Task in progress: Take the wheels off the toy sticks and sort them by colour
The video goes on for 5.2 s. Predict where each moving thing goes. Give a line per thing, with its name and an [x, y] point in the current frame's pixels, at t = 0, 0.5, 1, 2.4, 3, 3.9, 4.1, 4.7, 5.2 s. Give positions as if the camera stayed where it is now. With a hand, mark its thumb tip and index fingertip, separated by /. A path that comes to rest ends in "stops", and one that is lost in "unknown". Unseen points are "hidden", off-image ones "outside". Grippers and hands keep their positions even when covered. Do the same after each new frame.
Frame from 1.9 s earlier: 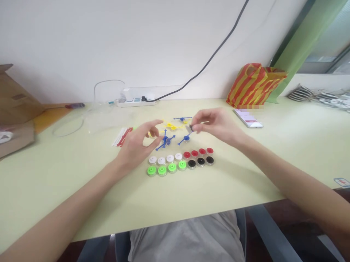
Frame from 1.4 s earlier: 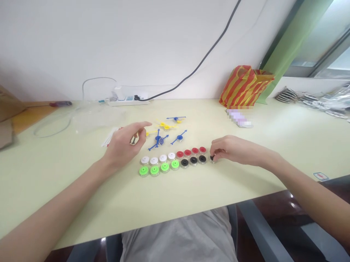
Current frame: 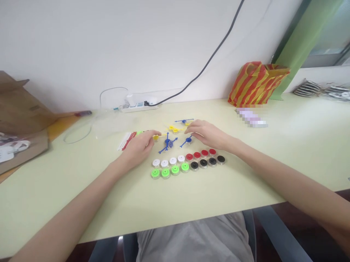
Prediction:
yellow toy wheel: [156, 137] [158, 138] [166, 136] hidden hidden [170, 127] [167, 131] [161, 132] [142, 124]
bunch of blue wheeled sticks: [168, 143] [168, 143] [168, 143] [168, 143] [168, 141] hidden hidden [172, 130] [172, 130]
blue toy stick with wheel: [188, 140] [188, 140] [189, 138] hidden [191, 132] hidden hidden hidden hidden
left hand: [153, 139]/[160, 136] [149, 140]/[157, 137] [156, 142]/[166, 139] [163, 136]/[164, 138] [171, 143]/[173, 134] [176, 132]/[174, 126] [175, 137]/[171, 132] [167, 136]/[163, 132] [146, 125]/[142, 126]
right hand: [194, 134]/[186, 137] [191, 138]/[186, 141] [192, 136]/[188, 139] [179, 133]/[173, 131] [185, 125]/[184, 130] [166, 124]/[173, 126] [163, 128]/[173, 132] [174, 129]/[182, 133] [168, 131]/[171, 135]

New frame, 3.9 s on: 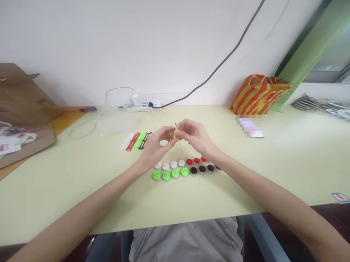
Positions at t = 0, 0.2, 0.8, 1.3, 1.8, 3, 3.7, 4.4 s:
yellow toy wheel: [175, 135] [173, 138] [166, 136] [148, 126] [145, 125] [147, 124] [167, 137] [161, 134]
yellow toy stick: [178, 140] [175, 141] [184, 144] [175, 144] [158, 145] [153, 144] [153, 143] [152, 142]
left hand: [179, 139]/[177, 132] [178, 143]/[175, 138] [170, 141]/[166, 136] [150, 128]/[146, 128] [146, 127]/[143, 127] [149, 127]/[144, 127] [173, 142]/[166, 140] [128, 114]/[141, 115]
right hand: [172, 131]/[177, 133] [169, 136]/[176, 139] [178, 137]/[184, 140] [172, 137]/[174, 140] [157, 139]/[158, 141] [155, 139]/[155, 140] [168, 137]/[167, 137] [163, 136]/[162, 138]

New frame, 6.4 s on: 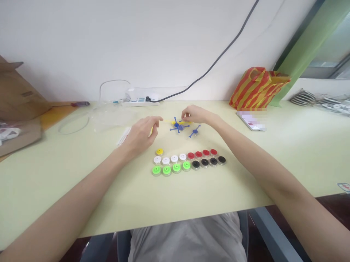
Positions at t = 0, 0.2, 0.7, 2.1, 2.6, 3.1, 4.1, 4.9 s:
yellow toy wheel: hidden hidden [183, 118] [155, 115] [154, 119] [157, 122] [143, 121] [148, 120]
yellow toy stick: hidden hidden hidden [155, 117] [160, 123] [157, 119] [154, 126] [152, 135]
left hand: [155, 127]/[162, 122] [155, 128]/[163, 123] [155, 127]/[162, 122] [155, 116]/[156, 117] [156, 119]/[155, 119] [164, 125]/[159, 122] [147, 124]/[146, 123] [150, 123]/[150, 121]
right hand: [185, 121]/[183, 121] [181, 122]/[180, 121] [187, 117]/[182, 114] [157, 117]/[154, 115] [157, 123]/[158, 120] [159, 125]/[161, 122] [167, 128]/[164, 133] [166, 134]/[162, 137]

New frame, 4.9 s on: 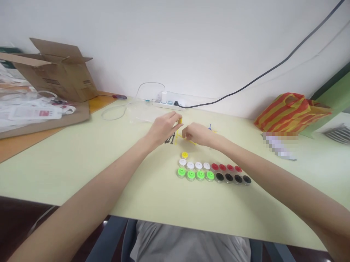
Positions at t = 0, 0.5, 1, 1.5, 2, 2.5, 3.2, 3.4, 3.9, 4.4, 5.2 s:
yellow toy wheel: [180, 121] [179, 119] [176, 116] [177, 116] [190, 123] [197, 128] [195, 155] stops
left hand: [180, 124]/[181, 122] [179, 124]/[180, 121] [177, 120]/[177, 118] [177, 120]/[177, 118] [196, 128]/[188, 123] [188, 119]/[188, 113] [182, 120]/[187, 115] [182, 120]/[188, 116] [183, 120]/[187, 116] [183, 120]/[187, 116] [183, 124]/[189, 119]
right hand: [190, 137]/[185, 140] [187, 135]/[183, 138] [181, 136]/[178, 138] [184, 132]/[182, 134] [191, 124]/[190, 125] [198, 131]/[198, 134] [198, 155]/[201, 156] [197, 155]/[201, 155] [194, 151]/[196, 154] [197, 142]/[190, 144] [216, 133]/[212, 131]

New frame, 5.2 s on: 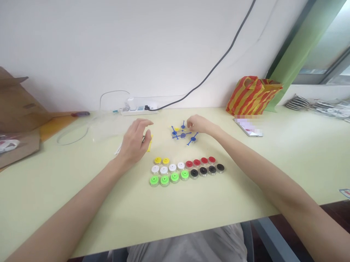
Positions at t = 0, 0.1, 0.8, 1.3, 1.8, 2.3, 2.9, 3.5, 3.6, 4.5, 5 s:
yellow toy wheel: hidden hidden [168, 123] [155, 131] [155, 131] [152, 130] [148, 129] [148, 130] [149, 130] [147, 127] [153, 130]
yellow toy stick: hidden hidden [167, 119] [157, 133] [160, 136] [160, 126] [164, 144] [160, 147] [160, 147] [151, 146] [144, 146]
left hand: [149, 132]/[154, 126] [149, 132]/[154, 126] [157, 134]/[158, 124] [159, 131]/[156, 133] [164, 137]/[161, 137] [156, 134]/[152, 133] [151, 132]/[149, 130] [153, 131]/[150, 130] [153, 132]/[150, 131] [150, 129]/[148, 129] [157, 133]/[153, 125]
right hand: [191, 130]/[188, 129] [194, 129]/[190, 129] [167, 119]/[167, 121] [154, 128]/[158, 127] [155, 135]/[160, 134] [161, 130]/[167, 130] [170, 143]/[171, 146] [171, 145]/[169, 151] [171, 144]/[169, 149] [157, 142]/[156, 144] [157, 131]/[156, 134]

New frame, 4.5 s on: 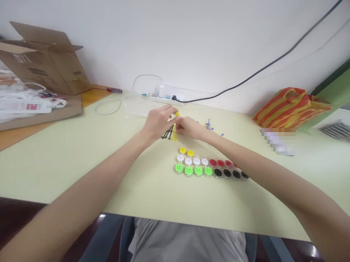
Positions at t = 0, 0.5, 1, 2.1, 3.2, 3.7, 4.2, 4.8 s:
yellow toy wheel: [177, 114] [184, 119] [190, 125] [201, 152] [197, 153] stops
yellow toy stick: [176, 134] [182, 130] stops
yellow toy stick with wheel: [203, 124] [203, 124] [203, 124] [203, 124] [203, 124] [203, 124] [204, 121] [208, 114]
left hand: [181, 117]/[177, 116] [187, 123]/[186, 114] [193, 129]/[193, 115] [180, 137]/[184, 143] [179, 138]/[182, 144] [182, 140]/[189, 146] [186, 144]/[194, 151] [189, 146]/[198, 154]
right hand: [179, 131]/[178, 133] [190, 120]/[189, 123] [195, 125]/[193, 126] [209, 148]/[202, 152] [205, 145]/[201, 149] [207, 122]/[201, 120] [202, 125]/[200, 125] [205, 117]/[203, 116]

